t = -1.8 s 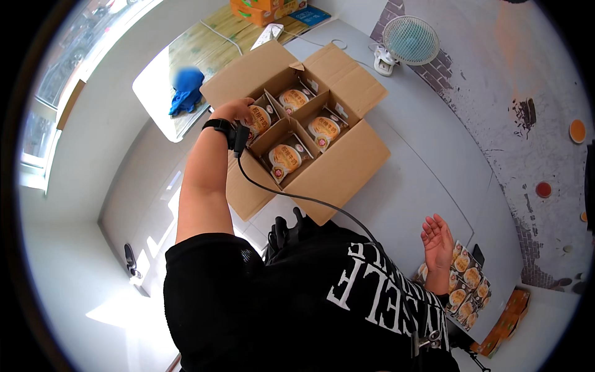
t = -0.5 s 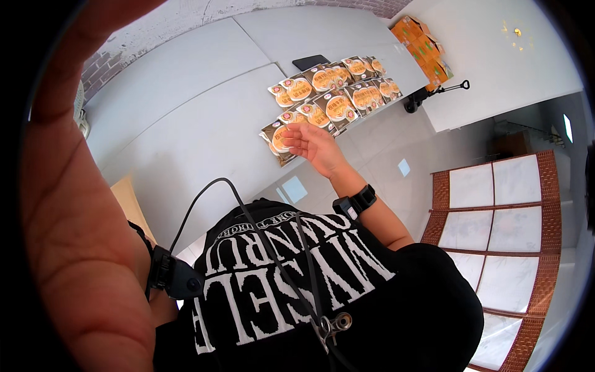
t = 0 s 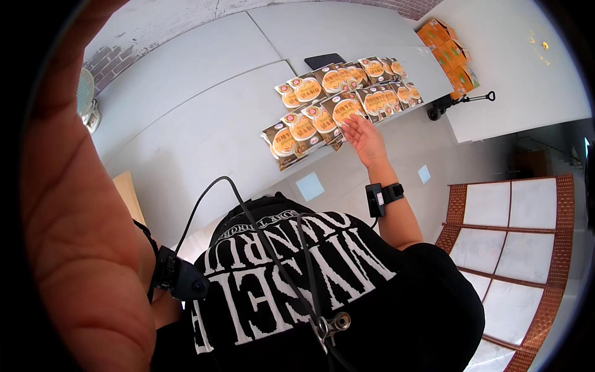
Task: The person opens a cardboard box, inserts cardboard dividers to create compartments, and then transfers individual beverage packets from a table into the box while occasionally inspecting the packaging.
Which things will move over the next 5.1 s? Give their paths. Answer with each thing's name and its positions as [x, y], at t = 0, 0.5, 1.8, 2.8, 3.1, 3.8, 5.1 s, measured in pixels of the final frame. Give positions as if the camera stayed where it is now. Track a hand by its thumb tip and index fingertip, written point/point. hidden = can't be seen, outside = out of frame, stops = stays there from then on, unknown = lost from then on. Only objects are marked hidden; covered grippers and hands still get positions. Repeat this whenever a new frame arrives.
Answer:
brown walnut milk pouch: [347, 112] [346, 114] [171, 160] [163, 179] [159, 166] [163, 167] [166, 169]
right hand: [362, 120]/[353, 117] [358, 124]/[356, 131] [203, 157]/[192, 146] [171, 175]/[172, 164] [166, 166]/[169, 154] [166, 168]/[169, 156] unknown

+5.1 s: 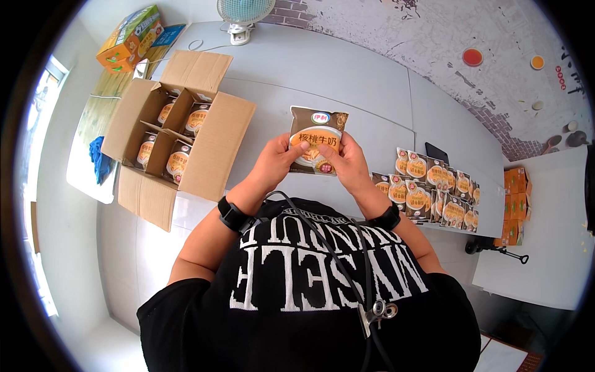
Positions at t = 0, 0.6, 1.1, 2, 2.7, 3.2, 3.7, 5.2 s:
brown walnut milk pouch: [316, 140] [311, 139] [312, 129] [319, 144] [304, 155] [318, 145] [327, 135] [189, 111]
left hand: [307, 142]/[312, 144] [303, 139]/[307, 137] [307, 141]/[309, 133] [295, 128]/[299, 121] [299, 127]/[301, 129] [284, 112]/[299, 120] [304, 144]/[310, 139] [185, 115]/[180, 107]

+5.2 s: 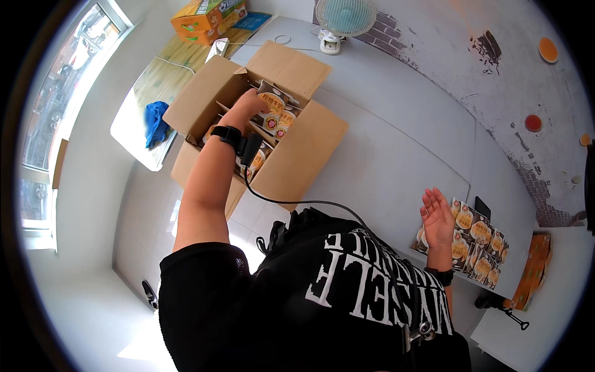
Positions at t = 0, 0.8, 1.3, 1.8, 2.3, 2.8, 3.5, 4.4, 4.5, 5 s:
brown walnut milk pouch: [271, 107] [261, 110] [267, 112] [273, 114] [281, 118] stops
brown walnut milk pouch: [459, 249] [459, 249] [459, 249] [465, 248] [463, 217] [425, 202] [408, 202] [405, 178] [405, 179] [394, 197]
left hand: [268, 111]/[262, 100] [266, 111]/[263, 107] [275, 101]/[272, 98] [331, 111]/[328, 100] [396, 183]/[397, 178] [404, 211]/[410, 200] [398, 182]/[416, 201] [390, 181]/[396, 160] [389, 181]/[396, 160] [390, 182]/[403, 173]
right hand: [445, 200]/[434, 190] [447, 226]/[442, 219] [444, 261]/[442, 261] [456, 255]/[453, 259] [464, 231]/[466, 238] [447, 201]/[441, 201] [437, 174]/[423, 178] [412, 191]/[410, 179] [412, 191]/[409, 179] [416, 202]/[397, 200]

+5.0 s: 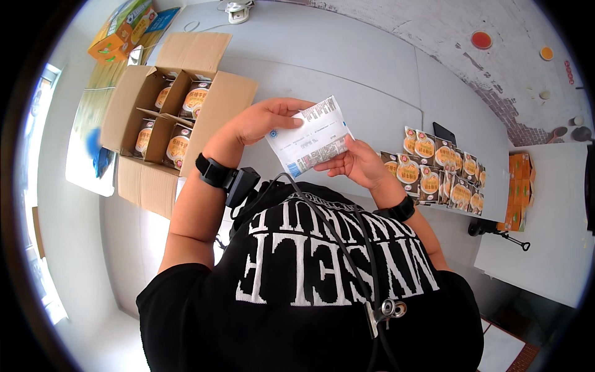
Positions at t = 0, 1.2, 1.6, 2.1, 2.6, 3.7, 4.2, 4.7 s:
brown walnut milk pouch: [309, 137] [333, 115] [333, 116] [310, 130] [318, 133] [173, 146] [170, 150] [177, 147]
left hand: [302, 123]/[319, 110] [310, 133]/[316, 131] [291, 113]/[316, 127] [301, 127]/[325, 128] [309, 136]/[311, 123] [168, 148]/[164, 138] [168, 150]/[167, 144] [167, 106]/[167, 100]
right hand: [345, 136]/[324, 140] [360, 131]/[341, 126] [361, 130]/[340, 126] [350, 128]/[339, 113] [343, 132]/[330, 124] [365, 122]/[349, 118] [368, 133]/[358, 131] [414, 193]/[415, 192]

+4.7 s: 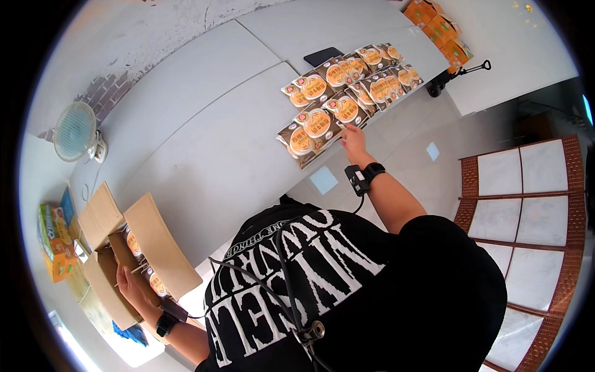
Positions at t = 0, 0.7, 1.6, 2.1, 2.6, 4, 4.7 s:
brown walnut milk pouch: [316, 124] [315, 121] [212, 188] [199, 201] [183, 219] [188, 207] [187, 190]
left hand: [125, 268]/[122, 263] [142, 223]/[138, 213] [198, 206]/[215, 213] [179, 217]/[207, 219] [176, 217]/[207, 205] [185, 211]/[176, 186] [201, 211]/[196, 196]
right hand: [343, 129]/[343, 126] [327, 131]/[332, 136] [252, 152]/[234, 149] [234, 161]/[217, 161] [206, 181]/[202, 184] [211, 196]/[207, 189] [216, 175]/[206, 172]

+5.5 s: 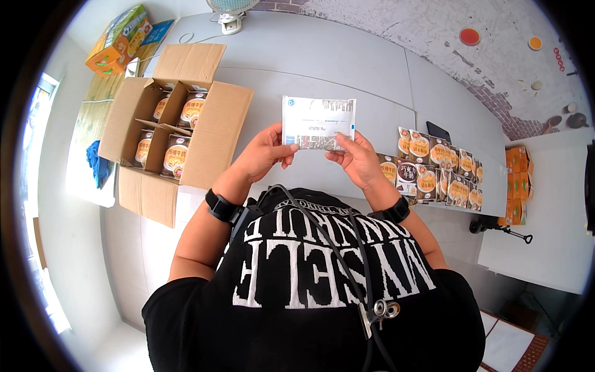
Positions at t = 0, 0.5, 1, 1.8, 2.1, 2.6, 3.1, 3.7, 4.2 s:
brown walnut milk pouch: [319, 124] [321, 139] [316, 141] [306, 133] [310, 136] [205, 122] [169, 155] stops
left hand: [299, 145]/[301, 137] [299, 160]/[304, 148] [286, 128]/[314, 148] [300, 137]/[302, 121] [305, 145]/[304, 128] [205, 130]/[197, 115] [163, 156]/[155, 140] [171, 158]/[169, 145] [167, 150]/[161, 138]
right hand: [342, 136]/[334, 128] [335, 131]/[344, 114] [331, 133]/[342, 110] [321, 141]/[320, 124] [319, 147]/[321, 126] [340, 136]/[332, 128] [356, 129]/[347, 125] [358, 137]/[349, 135] [396, 187]/[394, 187]

